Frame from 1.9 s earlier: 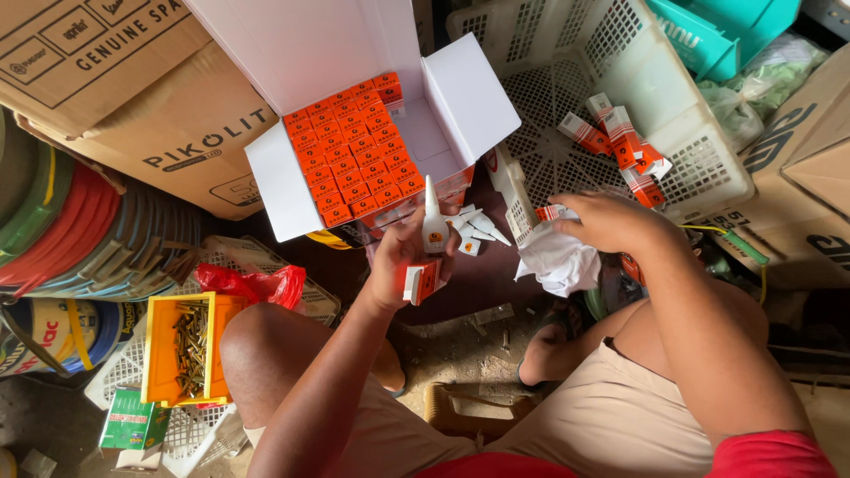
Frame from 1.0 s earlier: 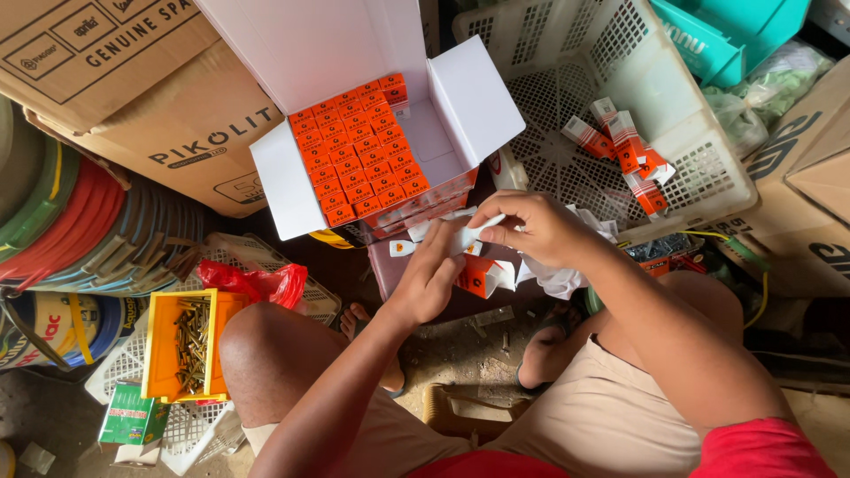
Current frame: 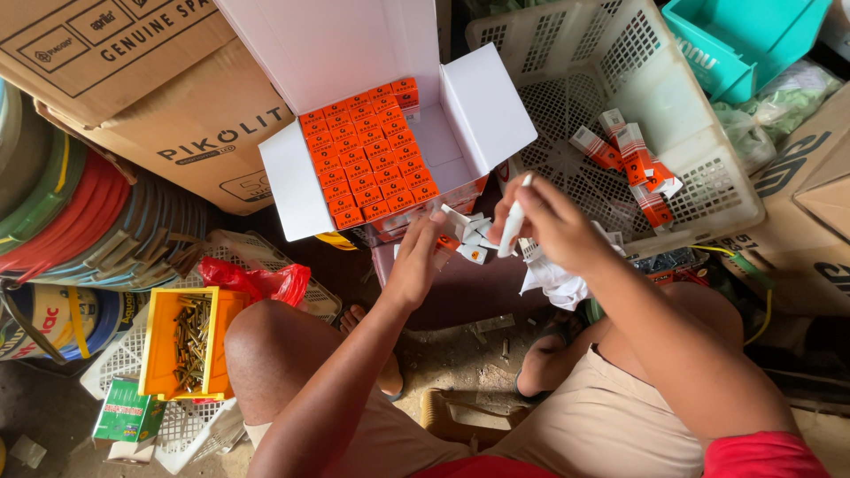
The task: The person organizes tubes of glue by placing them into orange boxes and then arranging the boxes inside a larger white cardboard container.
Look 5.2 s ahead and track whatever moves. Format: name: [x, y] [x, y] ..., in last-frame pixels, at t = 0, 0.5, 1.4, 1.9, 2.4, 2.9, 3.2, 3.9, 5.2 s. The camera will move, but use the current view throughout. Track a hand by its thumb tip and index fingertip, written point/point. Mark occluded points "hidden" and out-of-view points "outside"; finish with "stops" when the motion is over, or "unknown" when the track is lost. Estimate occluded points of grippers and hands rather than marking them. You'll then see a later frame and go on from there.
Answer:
white glue tube: [514, 219] [482, 219] [484, 229] [516, 213] [476, 225] hidden hidden hidden hidden
small orange and white glue box: [449, 232] [453, 234] [445, 273] [443, 257] [457, 270] [451, 260] [456, 261] [452, 265] [445, 266]
left hand: [449, 211]/[460, 217] [442, 220]/[449, 236] [423, 265]/[469, 244] [416, 228]/[465, 231] [438, 231]/[481, 257] [431, 231]/[470, 248] [448, 232]/[475, 249] [436, 227]/[476, 246] [438, 226]/[471, 243]
right hand: [514, 194]/[498, 206] [466, 228]/[462, 211] [459, 253]/[451, 213] [514, 194]/[496, 190] [487, 217]/[484, 198] [492, 228]/[469, 211] [478, 234]/[466, 222] [462, 240]/[446, 231] [452, 239]/[438, 233]

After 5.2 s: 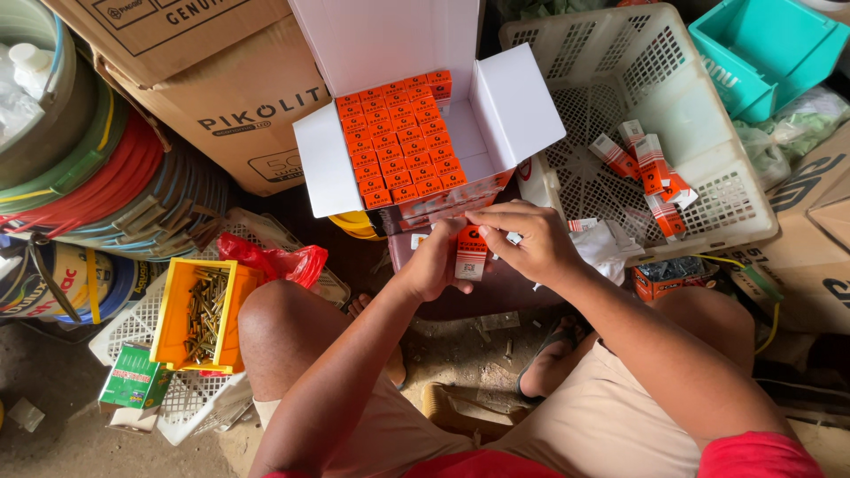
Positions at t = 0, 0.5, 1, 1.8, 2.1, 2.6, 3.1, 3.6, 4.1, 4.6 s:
small orange and white glue box: [470, 252] [482, 216] [479, 107] [449, 93] [450, 97] stops
small orange and white glue box: [652, 162] [652, 162] [652, 162] [652, 162] [652, 162] [659, 168] [665, 173] [668, 141] [477, 246] [391, 213]
left hand: [465, 214]/[493, 235] [484, 218]/[480, 198] [442, 160]/[429, 137] [451, 177]/[433, 143] [454, 179]/[435, 144] [463, 173]/[451, 148] [504, 177]/[502, 164] [480, 188]/[475, 180] [452, 188]/[471, 200] [393, 176]/[395, 172]
right hand: [481, 225]/[469, 218] [485, 229]/[479, 200] [488, 118]/[491, 93] [453, 105]/[462, 83] [452, 106]/[455, 73] [609, 100]/[621, 75] [652, 186]/[675, 178] [686, 154]/[705, 145] [515, 220]/[487, 209] [428, 238]/[431, 239]

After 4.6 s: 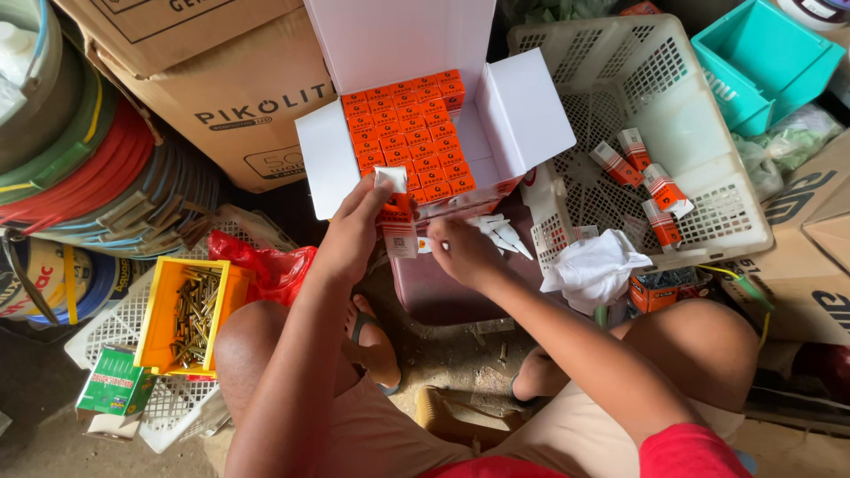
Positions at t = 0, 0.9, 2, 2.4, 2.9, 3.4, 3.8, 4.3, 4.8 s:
crumpled white cloth: [594, 268] [594, 268] [594, 268] [586, 270] [533, 248] [552, 226] [532, 238] [526, 244] [522, 245]
small orange and white glue box: [396, 216] [399, 232] [483, 272] [488, 271] [489, 283] [492, 281] [494, 280] [468, 287] [473, 290]
white glue tube: [426, 244] [431, 249] [484, 225] [483, 233] [477, 217] [499, 240] [493, 241] [469, 232] [477, 242]
left hand: [402, 180]/[400, 174] [395, 192]/[412, 205] [487, 231]/[506, 221] [497, 244]/[487, 253] [501, 256]/[488, 247] [507, 255]/[510, 232] [508, 254]/[508, 253] [472, 230]/[480, 237] [483, 241]/[496, 253]
right hand: [428, 241]/[431, 242] [450, 250]/[452, 248] [521, 240]/[519, 232] [589, 261]/[603, 220] [543, 246]/[540, 220] [568, 202]/[557, 196] [538, 213]/[531, 210] [542, 217]/[529, 218] [525, 215]/[515, 224]

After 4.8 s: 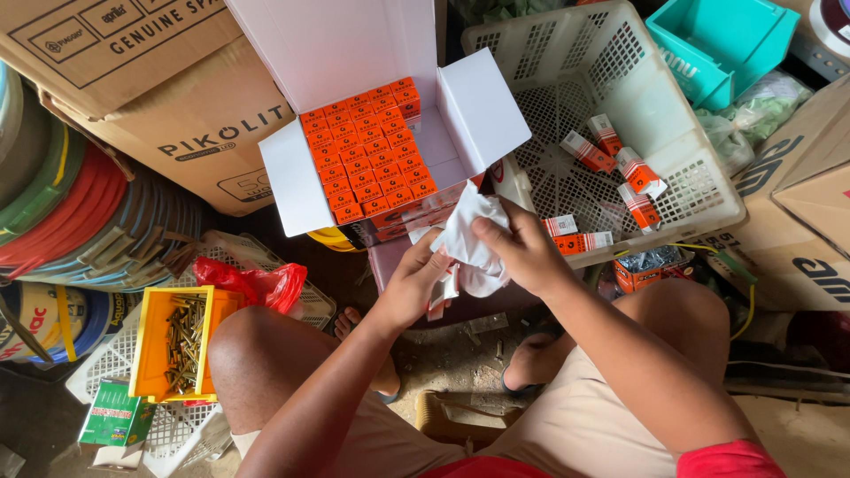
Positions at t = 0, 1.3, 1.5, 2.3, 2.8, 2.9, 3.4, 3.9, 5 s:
crumpled white cloth: [475, 242] [498, 226] [495, 267] [494, 268] [494, 264] [500, 277] [504, 264] [510, 283] [510, 292]
small orange and white glue box: [441, 291] [447, 308] [439, 300] [433, 309] [437, 306] [437, 304] [446, 304] [456, 313] [470, 320]
white glue tube: [442, 243] [463, 259] [456, 242] [453, 258] [456, 259] [457, 256] [460, 252] [469, 259] [474, 256]
left hand: [444, 242]/[460, 252] [462, 266]/[470, 287] [446, 262]/[456, 282] [445, 268]/[456, 297] [451, 268]/[463, 282] [449, 268]/[461, 284] [457, 267]/[478, 275] [461, 258]/[479, 286] [469, 258]/[484, 281]
right hand: [476, 212]/[470, 222] [489, 229]/[483, 220] [477, 256]/[462, 251] [479, 253]/[475, 246] [476, 257]/[469, 248] [489, 246]/[478, 245] [515, 254]/[494, 266] [485, 246]/[483, 246] [484, 251]/[489, 254]

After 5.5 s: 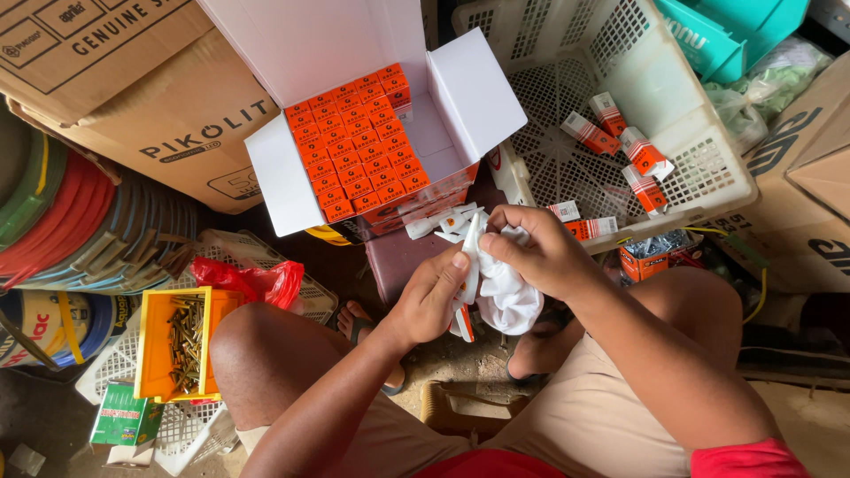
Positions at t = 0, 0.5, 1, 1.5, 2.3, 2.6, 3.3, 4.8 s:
crumpled white cloth: [509, 285] [515, 291] [527, 292] [514, 292] [510, 288] [511, 288] [523, 274] [491, 254]
small orange and white glue box: [462, 320] [465, 326] [465, 327] [462, 324] [462, 326] [460, 321] [439, 321] [443, 310]
white glue tube: [470, 255] [474, 259] [476, 260] [470, 258] [474, 259] [473, 256] [463, 261] [456, 267]
left hand: [457, 250]/[475, 282] [462, 251]/[478, 290] [463, 255]/[473, 293] [460, 252]/[470, 290] [463, 250]/[469, 292] [463, 250]/[467, 290] [452, 246]/[460, 292] [448, 253]/[468, 282]
right hand: [482, 239]/[483, 248] [488, 245]/[485, 249] [486, 254]/[492, 255] [478, 255]/[484, 258] [485, 242]/[496, 251] [485, 247]/[490, 255] [502, 229]/[496, 221] [471, 246]/[467, 193]

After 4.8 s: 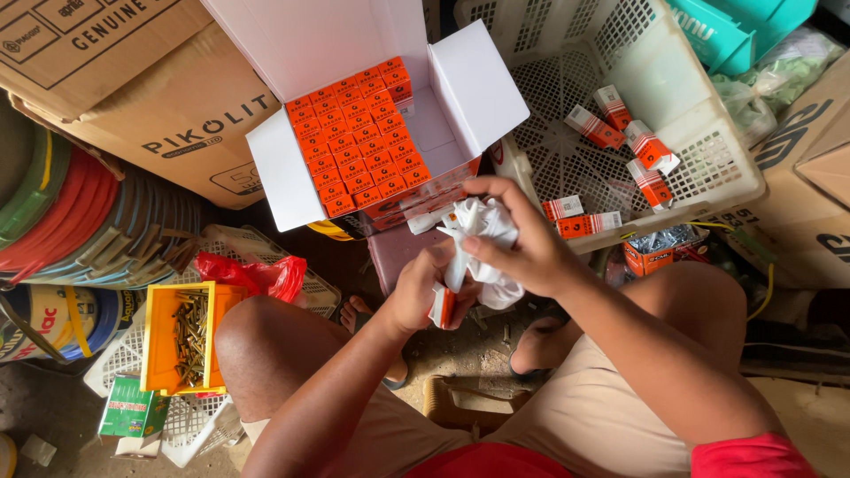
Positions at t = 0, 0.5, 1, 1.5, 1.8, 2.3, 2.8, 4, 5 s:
crumpled white cloth: [489, 250] [509, 256] [561, 240] [563, 243] [558, 255] stops
small orange and white glue box: [444, 305] [449, 292] [454, 279] [451, 281] [456, 284] [438, 264] [442, 246] [449, 264] [453, 264]
white glue tube: [457, 263] [456, 229] [442, 225] [447, 223] [457, 234] [507, 217] [476, 216] [467, 219] hidden
left hand: [449, 249]/[469, 278] [496, 279]/[485, 240] [472, 252]/[460, 245] [465, 240]/[469, 246] [442, 234]/[467, 252] [431, 224]/[452, 239] [457, 232]/[454, 227] [440, 218]/[472, 255] [452, 237]/[472, 247]
right hand: [472, 242]/[468, 188] [508, 228]/[488, 192] [562, 221]/[562, 178] [578, 204]/[583, 188] [535, 204]/[523, 173] [503, 193]/[490, 201] [470, 236]/[458, 220] [476, 207]/[468, 195] [459, 232]/[449, 212]

